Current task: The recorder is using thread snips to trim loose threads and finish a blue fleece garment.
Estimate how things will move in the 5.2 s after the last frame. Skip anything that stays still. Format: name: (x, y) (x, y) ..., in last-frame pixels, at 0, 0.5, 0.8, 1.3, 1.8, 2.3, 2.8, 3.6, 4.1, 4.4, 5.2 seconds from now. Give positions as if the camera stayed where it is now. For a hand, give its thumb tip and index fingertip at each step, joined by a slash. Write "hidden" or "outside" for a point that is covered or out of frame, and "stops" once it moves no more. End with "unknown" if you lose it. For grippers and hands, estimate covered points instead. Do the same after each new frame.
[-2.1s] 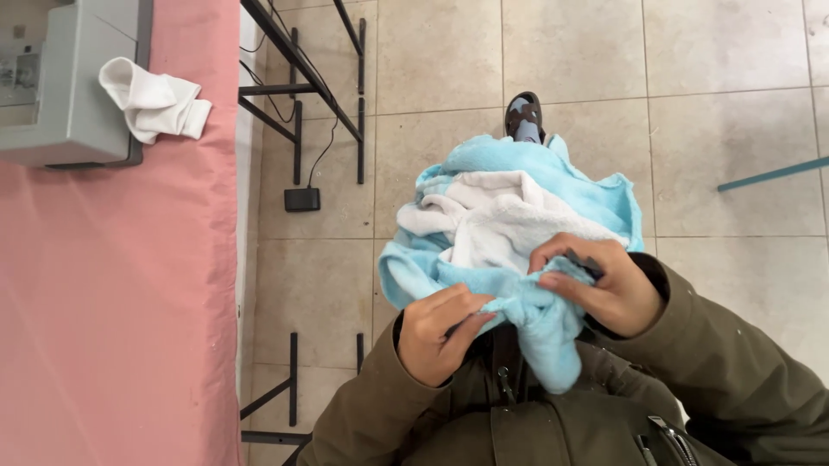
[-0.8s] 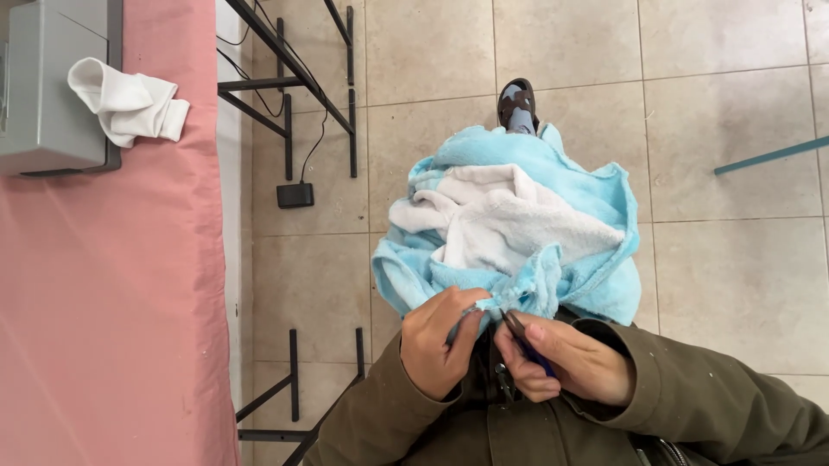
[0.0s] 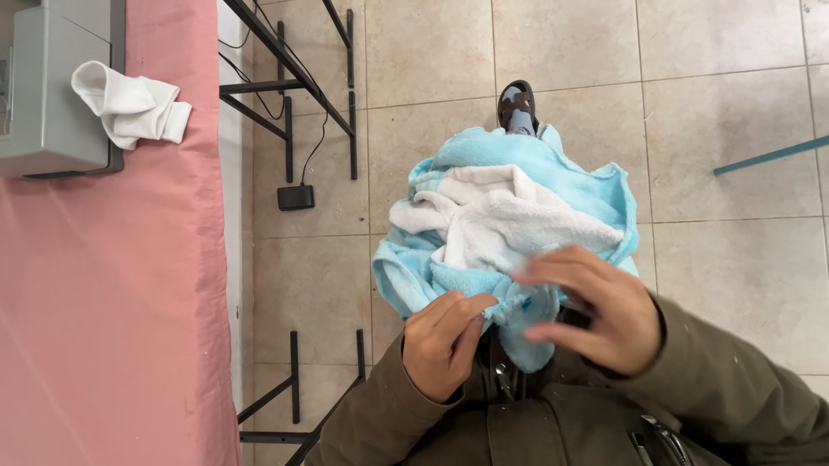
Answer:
blue and white fleece garment: (508, 230) (508, 235) (506, 233) (503, 231) (502, 228) (503, 232) (504, 235) (499, 234) (492, 231) (483, 236) (505, 223)
dark blue thread snips: (561, 313) (592, 287) (574, 302) (536, 342) (528, 325) (579, 317) (588, 328) (622, 285) (539, 287) (542, 281) (548, 270)
left hand: (477, 313)/(490, 298) (464, 305)/(469, 297) (504, 323)/(492, 306) (490, 308)/(488, 298) (498, 318)/(493, 307) (498, 322)/(497, 311) (475, 313)/(472, 312) (408, 283)/(420, 285) (462, 340)/(434, 341) (442, 333)/(409, 345) (473, 306)/(451, 302)
right hand: (522, 335)/(525, 273) (550, 298)/(548, 289) (535, 313)/(532, 301) (533, 355)/(524, 364) (529, 337)/(524, 345) (535, 332)/(529, 277) (563, 305)/(546, 300) (569, 285)/(587, 259) (493, 302)/(481, 239) (557, 193)/(541, 171) (509, 277)/(508, 268)

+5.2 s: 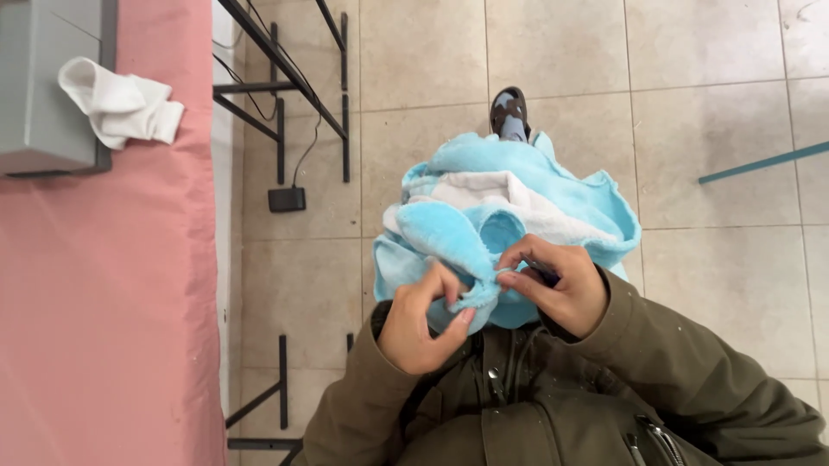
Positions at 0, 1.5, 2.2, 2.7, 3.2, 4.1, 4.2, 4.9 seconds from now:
blue and white fleece garment: (503, 227) (516, 209) (521, 214) (523, 217) stops
dark blue thread snips: (544, 273) (546, 294) (552, 309) (548, 299) (586, 253) (617, 251) (610, 256) (545, 299)
left hand: (470, 309)/(448, 305) (511, 280)/(514, 266) (512, 286)/(505, 277) (519, 291)/(516, 281) (514, 292)/(511, 286) (528, 295)/(521, 280) (528, 293)/(521, 276) (525, 299)/(524, 281)
right hand: (505, 280)/(505, 271) (536, 301)/(529, 286) (542, 318)/(539, 312) (550, 310)/(544, 316) (558, 248)/(563, 242) (590, 269)/(588, 256) (582, 299)/(580, 283) (545, 310)/(543, 319)

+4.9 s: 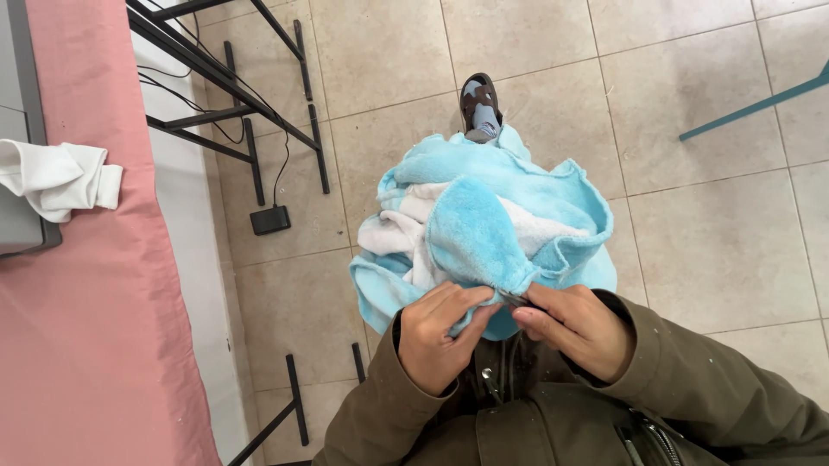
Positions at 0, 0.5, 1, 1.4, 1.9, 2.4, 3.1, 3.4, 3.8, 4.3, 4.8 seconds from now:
dark blue thread snips: (521, 300) (532, 311) (544, 312) (552, 267) (546, 294) (565, 257) (529, 313) (525, 306) (536, 314) (535, 310) (550, 282)
left hand: (495, 309)/(490, 292) (490, 306)/(480, 289) (489, 309)/(482, 291) (476, 305)/(469, 292) (500, 298)/(484, 293) (492, 301)/(485, 294) (494, 311)/(489, 297) (495, 314)/(490, 301) (492, 314)/(487, 301) (496, 320)/(490, 307) (473, 314)/(471, 307)
right hand: (520, 313)/(522, 321) (523, 324)/(532, 325) (534, 332)/(533, 320) (557, 253)/(530, 238) (541, 268)/(521, 258) (541, 285)/(543, 236) (522, 330)/(523, 307) (534, 316)/(529, 325) (540, 329)/(536, 325) (545, 319)/(516, 296) (556, 254)/(527, 248)

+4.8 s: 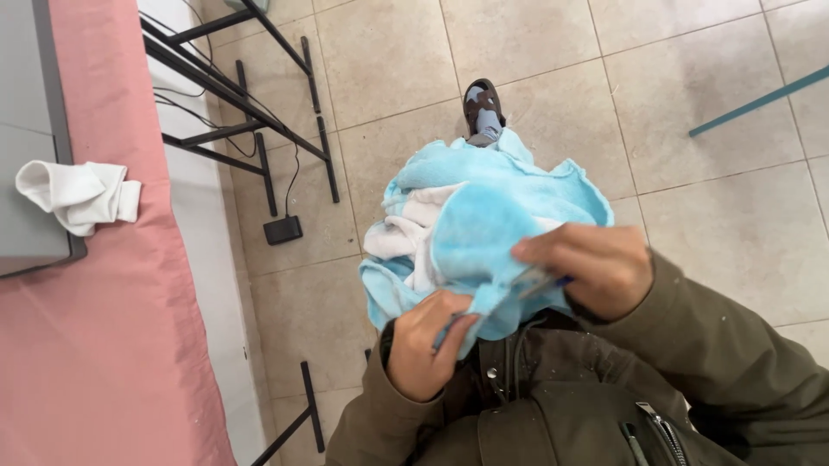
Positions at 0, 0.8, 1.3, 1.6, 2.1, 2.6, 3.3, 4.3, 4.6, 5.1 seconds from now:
dark blue thread snips: (549, 281) (561, 236) (536, 297) (558, 285) (546, 266) (530, 324) (517, 318) (526, 321) (569, 321) (581, 256)
left hand: (475, 314)/(472, 307) (477, 295)/(463, 279) (453, 286)/(446, 271) (449, 291)/(449, 275) (477, 307)/(467, 326) (483, 320)/(474, 335) (485, 333)/(473, 348) (486, 331)/(474, 349) (484, 328)/(471, 352) (468, 327)/(455, 339)
right hand: (554, 254)/(524, 248) (551, 219)/(539, 199) (531, 286)/(517, 272) (523, 300)/(533, 272) (506, 263)/(532, 270) (521, 346)/(525, 322) (516, 327)/(515, 326) (525, 331)/(530, 332) (545, 345)/(533, 303) (561, 246)/(548, 228)

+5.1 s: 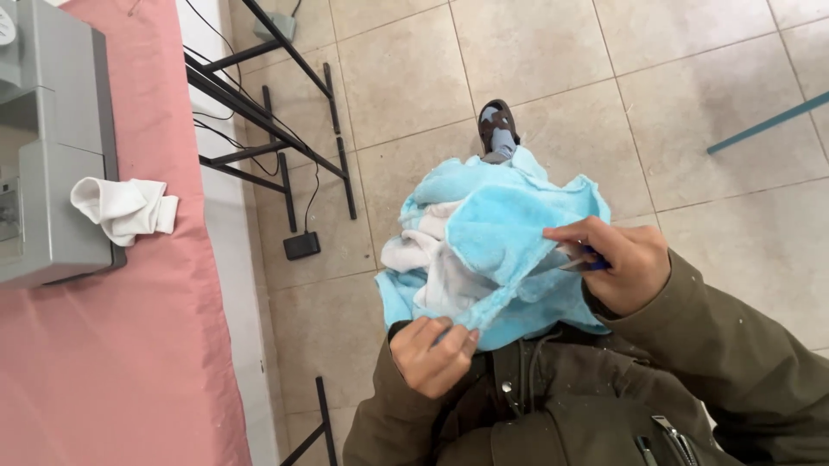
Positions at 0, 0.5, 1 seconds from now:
dark blue thread snips: (586, 259) (588, 285) (600, 246)
left hand: (475, 329)/(462, 341) (515, 298)/(516, 284) (489, 322)/(507, 309)
right hand: (566, 250)/(552, 232) (559, 279)/(545, 260) (567, 287)/(570, 233)

